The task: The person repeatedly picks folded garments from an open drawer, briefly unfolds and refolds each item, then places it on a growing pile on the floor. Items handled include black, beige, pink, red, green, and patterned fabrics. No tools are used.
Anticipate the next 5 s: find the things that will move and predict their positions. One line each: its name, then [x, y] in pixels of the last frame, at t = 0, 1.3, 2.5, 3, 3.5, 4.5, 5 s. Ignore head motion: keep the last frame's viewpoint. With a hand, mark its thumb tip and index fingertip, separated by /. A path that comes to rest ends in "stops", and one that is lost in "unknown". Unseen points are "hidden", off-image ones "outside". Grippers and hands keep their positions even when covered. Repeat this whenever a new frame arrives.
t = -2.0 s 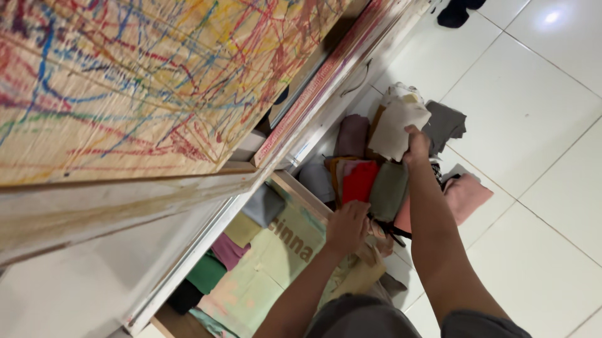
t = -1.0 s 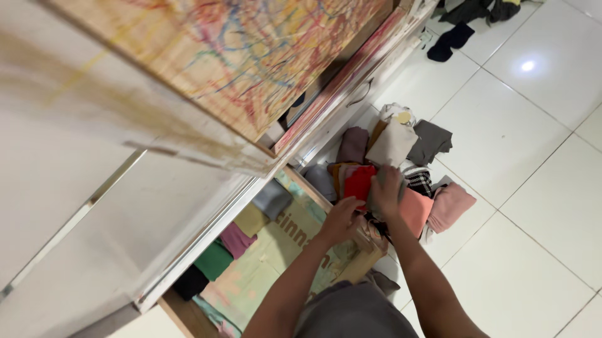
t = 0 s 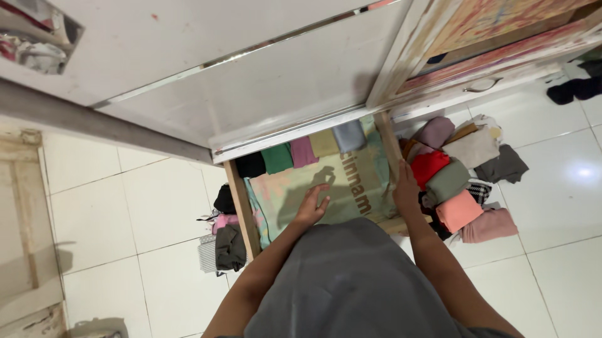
black folded garment: [250, 165] [250, 165] [252, 181] [251, 179] [259, 183] [315, 183] [356, 177]
left hand: [328, 199]/[327, 187] [265, 221]/[258, 216] [257, 221]/[253, 214] [257, 219]/[254, 213] [257, 215]/[256, 210] [299, 185]/[303, 183] [354, 175]/[353, 172]
right hand: [399, 185]/[401, 158] [289, 197]/[282, 175] [240, 178]/[249, 167] [238, 174]/[247, 168] [251, 185]/[252, 176] [315, 197]/[315, 179] [366, 185]/[366, 173]

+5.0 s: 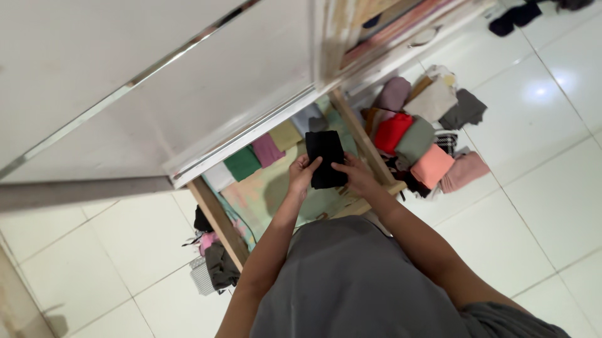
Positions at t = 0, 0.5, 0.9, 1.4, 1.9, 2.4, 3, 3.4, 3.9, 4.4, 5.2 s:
black folded garment: [326, 159] [382, 146] [409, 141] [406, 148] [412, 151] stops
green folded garment: [242, 163] [242, 163] [242, 163] [242, 163] [242, 163] [242, 163] [242, 163] [242, 163] [242, 163] [239, 177] [237, 192]
left hand: [320, 158]/[318, 154] [360, 162]/[354, 148] [345, 168]/[344, 161] [330, 171]/[328, 166] [315, 176]/[315, 168] [289, 183]/[288, 177] [250, 215]/[245, 210] [237, 220]/[234, 216] [235, 202]/[233, 199] [232, 183]/[230, 178] [236, 189]/[229, 186]
right hand: [333, 164]/[332, 152] [392, 152]/[395, 140] [417, 141]/[422, 136] [414, 151]/[429, 149] [398, 148]/[409, 136] [347, 154]/[351, 137] [278, 195]/[274, 178] [252, 208]/[247, 193] [247, 193]/[246, 179] [247, 176]/[252, 168] [256, 204]/[256, 203]

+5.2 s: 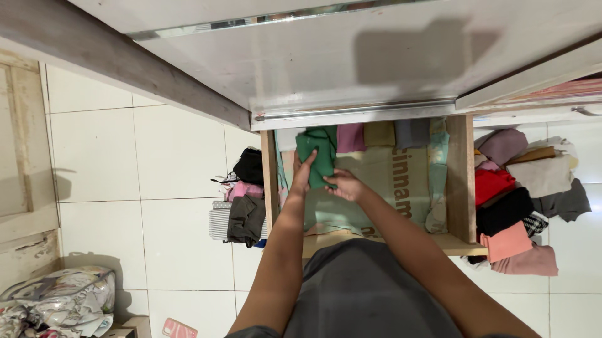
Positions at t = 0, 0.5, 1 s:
green folded garment: [317, 157] [341, 189] [378, 197]
left hand: [315, 152]/[306, 144] [335, 185]/[334, 174] [375, 190]/[374, 178]
right hand: [324, 177]/[323, 176] [346, 207]/[365, 189] [377, 198]/[403, 170]

